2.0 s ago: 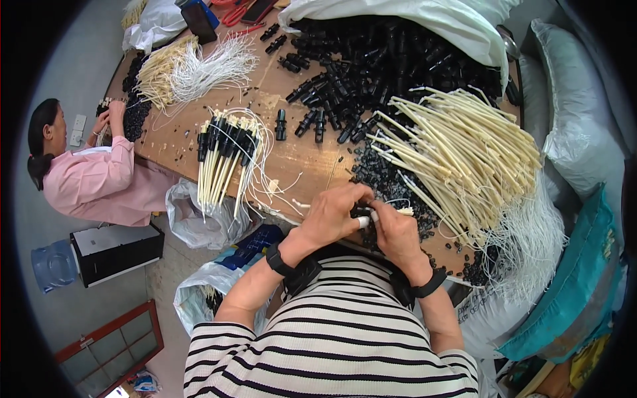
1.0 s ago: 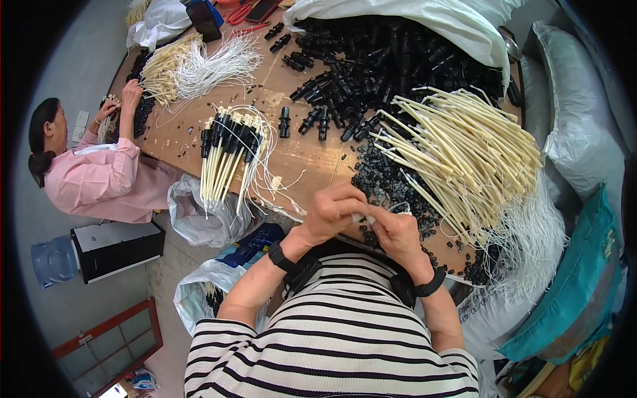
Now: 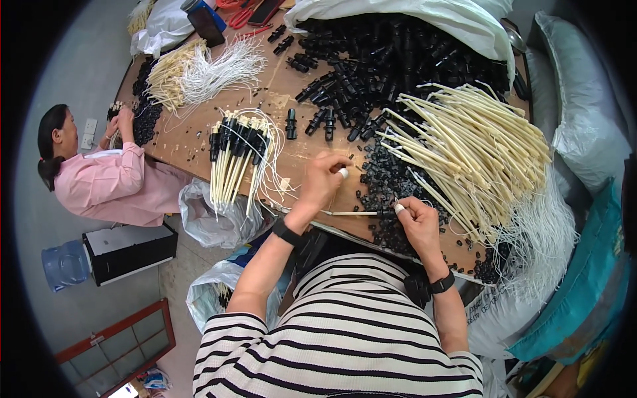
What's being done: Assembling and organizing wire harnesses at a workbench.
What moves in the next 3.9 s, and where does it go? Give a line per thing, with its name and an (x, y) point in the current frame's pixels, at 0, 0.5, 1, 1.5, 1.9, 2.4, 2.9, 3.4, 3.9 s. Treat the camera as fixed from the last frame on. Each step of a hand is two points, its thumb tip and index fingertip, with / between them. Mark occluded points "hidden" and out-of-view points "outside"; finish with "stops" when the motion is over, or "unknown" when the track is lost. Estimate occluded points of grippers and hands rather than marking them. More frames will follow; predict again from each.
cream rod with black connector and white wire: (376, 213) (371, 201) (372, 206) (379, 203) (379, 205) (260, 155) (268, 164) stops
black plastic connector: (329, 124) (329, 124) (329, 124) (329, 124) (329, 124) (329, 124) (328, 132) (360, 181) (383, 203)
cream rod with white wire: hidden hidden hidden hidden hidden (443, 202) (437, 198) (402, 207) (391, 207)
left hand: (344, 172)/(349, 162) (381, 197)/(385, 185) (372, 196)/(371, 190) (380, 208)/(389, 195) (376, 211)/(382, 196) (283, 153)/(276, 134) (327, 141)/(326, 131) (349, 183)/(360, 180) (374, 201)/(395, 194)
right hand: (397, 207)/(395, 207) (388, 199)/(384, 200) (387, 204)/(386, 203) (406, 208)/(402, 195) (391, 210)/(393, 202) (381, 216)/(383, 204) (446, 207)/(450, 205) (402, 211)/(396, 196) (421, 214)/(419, 200)

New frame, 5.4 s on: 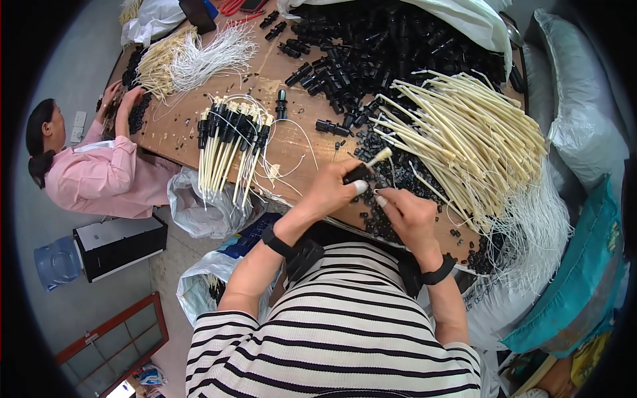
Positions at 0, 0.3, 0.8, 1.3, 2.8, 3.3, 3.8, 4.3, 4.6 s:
black plastic connector: (356, 173) (362, 181) (365, 190) (362, 195) (371, 187) (380, 191) (367, 182) (258, 142) (258, 142)
cream rod with white wire: (348, 178) (352, 185) (343, 191) (349, 196) (361, 186) (364, 193) (334, 185) (252, 161) (252, 161)
left hand: (362, 186)/(369, 176) (363, 192)/(373, 179) (349, 194)/(367, 180) (358, 195)/(362, 191) (371, 187)/(377, 178) (373, 199)/(386, 182) (355, 183)/(360, 175) (322, 137)/(323, 118) (330, 133)/(331, 121)
right hand: (382, 200)/(383, 193) (383, 202)/(383, 194) (381, 196)/(380, 190) (375, 199)/(374, 191) (385, 191)/(386, 184) (402, 194)/(398, 178) (379, 191)/(380, 181) (403, 181)/(406, 173) (439, 162)/(440, 159)

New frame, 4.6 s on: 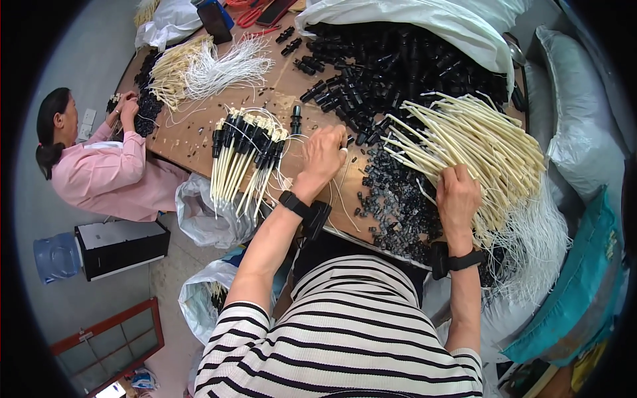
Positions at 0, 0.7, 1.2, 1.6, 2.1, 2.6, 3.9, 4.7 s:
black plastic connector: (340, 139) (348, 165) (384, 209) (365, 184) (371, 191) (376, 198) (390, 217) (384, 218)
cream rod with white wire: (435, 177) (401, 182) (372, 205) (353, 193) (357, 198) (347, 201) (366, 217) (362, 217)
left hand: (341, 149)/(343, 137) (351, 172)/(357, 158) (380, 212)/(389, 205) (366, 194)/(370, 187) (378, 206)/(383, 195) (364, 202)/(380, 192) (325, 175)/(331, 160) (336, 177)/(344, 159)
right hand: (444, 179)/(445, 176) (431, 213)/(431, 204) (407, 219)/(407, 210) (382, 222)/(386, 212) (388, 219)/(390, 209) (395, 208)/(395, 203) (400, 212)/(398, 211) (393, 210)/(392, 213)

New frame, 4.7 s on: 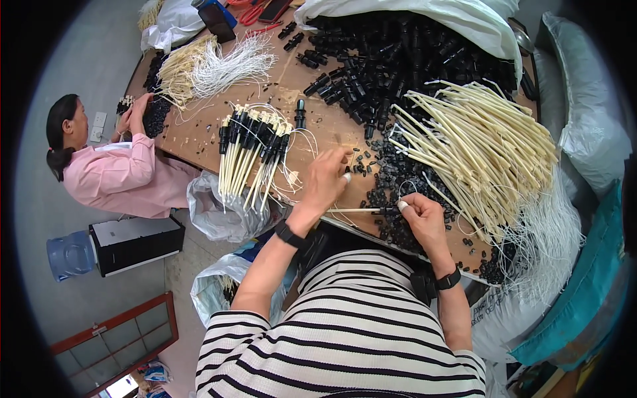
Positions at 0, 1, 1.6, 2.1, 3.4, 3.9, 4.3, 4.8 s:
black plastic connector: (391, 211) (389, 209) (386, 200) (386, 198) (262, 135) (269, 143) stops
cream rod with white wire: (370, 210) (368, 207) (366, 197) (367, 197) (254, 156) (262, 164) stops
black plastic connector: (369, 128) (369, 128) (369, 128) (369, 128) (369, 128) (370, 123) (333, 152) (383, 192)
cream rod with white wire: hidden hidden hidden hidden hidden (453, 207) (443, 203) (406, 207)
left hand: (343, 171)/(350, 151) (345, 158)/(349, 145) (387, 200)/(401, 191) (381, 195)/(384, 192) (264, 142)/(251, 123) (364, 132)/(363, 123) (335, 157)/(338, 142) (369, 194)/(390, 187)
right hand: (401, 203)/(400, 206) (398, 202)/(396, 205) (399, 199)/(398, 195) (398, 204)/(398, 196) (384, 209)/(379, 196) (454, 214)/(457, 209) (448, 207)/(451, 203) (403, 210)/(399, 193)

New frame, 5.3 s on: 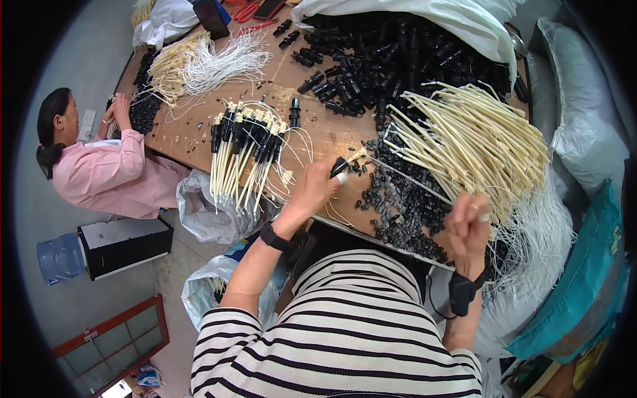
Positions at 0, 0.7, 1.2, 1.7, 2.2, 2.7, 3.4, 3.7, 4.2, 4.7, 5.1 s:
black plastic connector: (338, 167) (366, 188) (371, 201) (385, 208) (386, 208) (384, 197) (382, 198) (384, 201) (382, 198) (397, 205) (381, 199)
cream rod with white wire: (328, 175) (344, 191) (353, 202) (368, 211) (361, 210) (365, 200) (363, 199) (362, 199) (362, 199) (368, 202) (351, 201)
left hand: (345, 178)/(347, 166) (353, 195)/(367, 179) (365, 205)/(380, 188) (351, 158)/(357, 150) (392, 205)/(406, 200) (380, 193)/(385, 187) (380, 196)/(388, 185) (383, 197)/(392, 184) (378, 193)/(386, 181) (389, 208)/(408, 182) (375, 204)/(384, 190)
right hand: (461, 213)/(460, 216) (394, 199)/(391, 192) (384, 212)/(380, 200) (394, 202)/(392, 199) (396, 196)/(392, 192) (392, 199)/(393, 194) (393, 200)/(389, 196) (393, 200)/(391, 195) (391, 201)/(391, 196) (427, 203)/(417, 195) (399, 213)/(389, 202)

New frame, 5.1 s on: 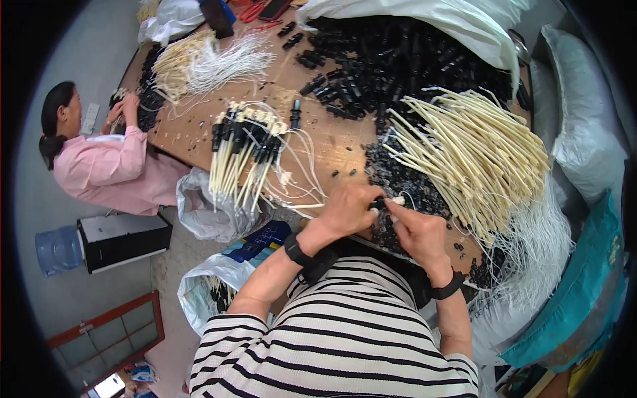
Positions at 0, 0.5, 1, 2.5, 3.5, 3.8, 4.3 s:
black plastic connector: (378, 203) (332, 170) (272, 147) stops
cream rod with white wire: (348, 204) (307, 182) (264, 168) stops
black plastic connector: (342, 112) (342, 112) (343, 115) (360, 171) (358, 177) (367, 184) (377, 196)
cream rod with white wire: hidden hidden (435, 179) (413, 191) (350, 184) (356, 189) (353, 197)
left hand: (373, 208)/(382, 195) (329, 171)/(335, 159) (341, 123)/(341, 105) (360, 180)/(377, 164) (363, 188)/(365, 181) (369, 192)/(374, 183) (361, 201)/(379, 186)
right hand: (396, 218)/(386, 206) (394, 183)/(400, 157) (433, 186)/(437, 177) (413, 199)/(410, 182) (404, 215)/(409, 209) (386, 206)/(388, 199) (391, 203)/(390, 196)

